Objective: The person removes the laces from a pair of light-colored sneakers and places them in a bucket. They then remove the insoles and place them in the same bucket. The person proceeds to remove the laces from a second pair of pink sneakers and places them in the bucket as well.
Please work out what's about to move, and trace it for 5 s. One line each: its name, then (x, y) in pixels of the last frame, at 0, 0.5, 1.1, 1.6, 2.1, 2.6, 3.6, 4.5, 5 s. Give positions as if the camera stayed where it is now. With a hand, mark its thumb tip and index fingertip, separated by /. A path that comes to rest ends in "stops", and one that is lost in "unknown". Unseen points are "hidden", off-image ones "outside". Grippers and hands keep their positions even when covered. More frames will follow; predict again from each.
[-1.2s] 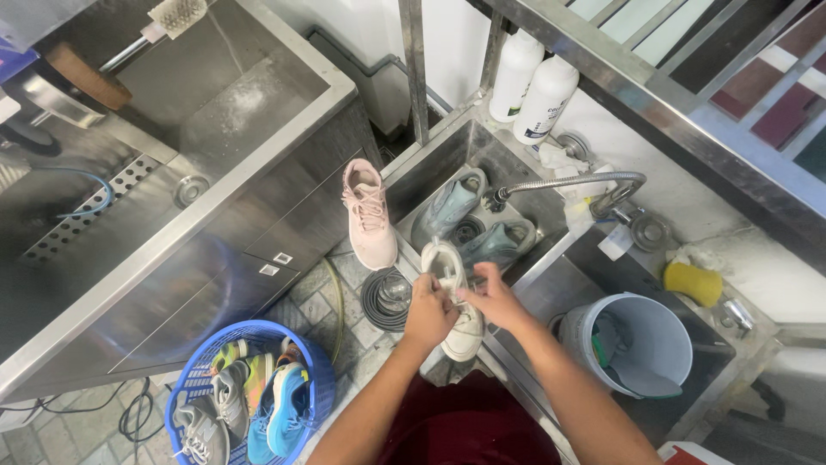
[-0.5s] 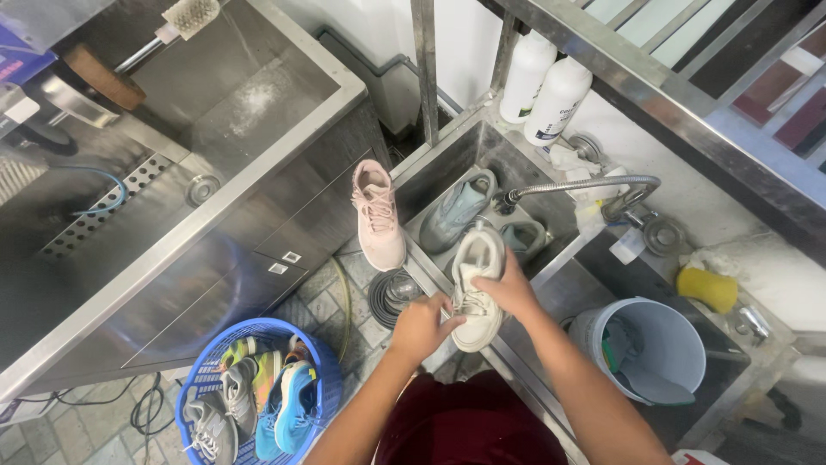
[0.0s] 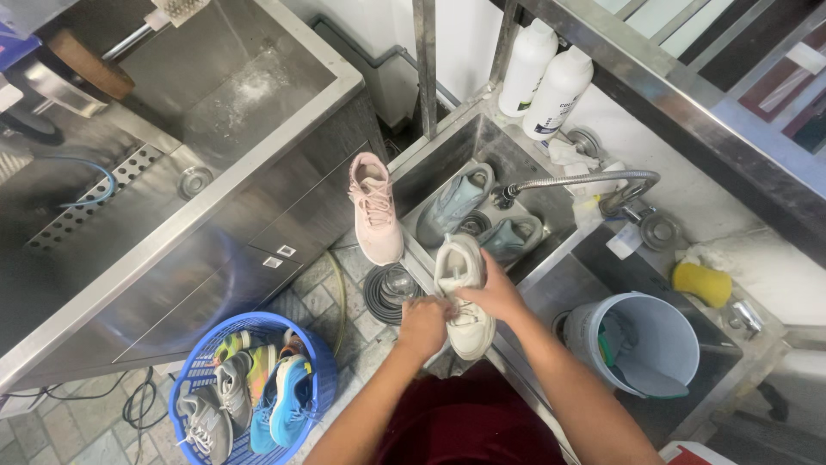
white sneaker: (463, 297) (459, 291) (474, 283) (466, 294) (471, 296) (459, 295) (460, 307) (457, 302) (455, 300)
white shoelace: (462, 313) (461, 306) (444, 295) (453, 302) (426, 305) (464, 308) (468, 313) (495, 276) (503, 279)
left hand: (450, 315)/(451, 312) (450, 318)/(458, 314) (404, 315)/(413, 330) (429, 330)/(422, 327) (382, 287)/(389, 293) (462, 299)/(463, 289) (463, 294)/(452, 295) (469, 309)/(466, 296) (465, 315)/(464, 299)
right hand: (459, 292)/(485, 246) (455, 288)/(466, 243) (484, 269)/(493, 245) (471, 278)/(482, 256) (481, 280)/(481, 257) (471, 287)/(473, 253) (471, 307)/(460, 289) (532, 247)/(529, 236) (568, 265)/(574, 258)

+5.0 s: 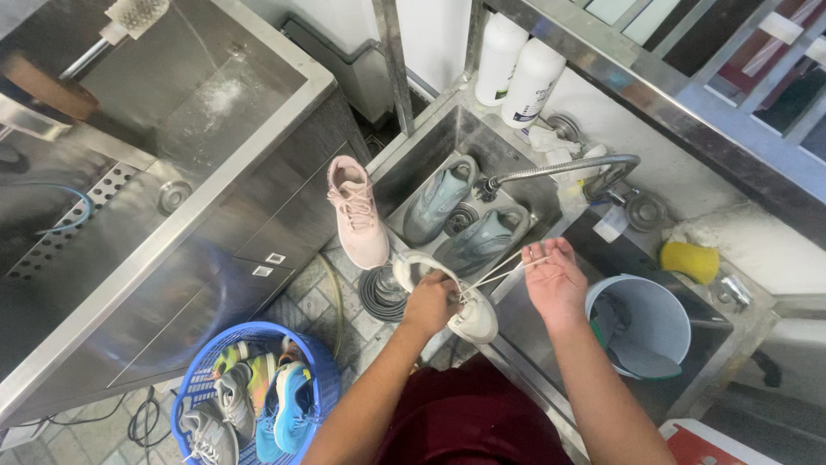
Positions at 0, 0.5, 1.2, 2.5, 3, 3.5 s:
white sneaker: (448, 297) (443, 297) (422, 299) (453, 286) (454, 284) (447, 280)
white shoelace: (494, 273) (490, 277) hidden (473, 284) (476, 274) (468, 279)
left hand: (459, 311)/(457, 295) (457, 312)/(445, 304) (468, 281)/(455, 290) (502, 264)/(504, 264) (506, 235)/(506, 221) (455, 286)/(446, 277)
right hand: (558, 253)/(564, 245) (503, 283)/(518, 249) (452, 337)/(463, 289) (462, 316)/(481, 276) stops

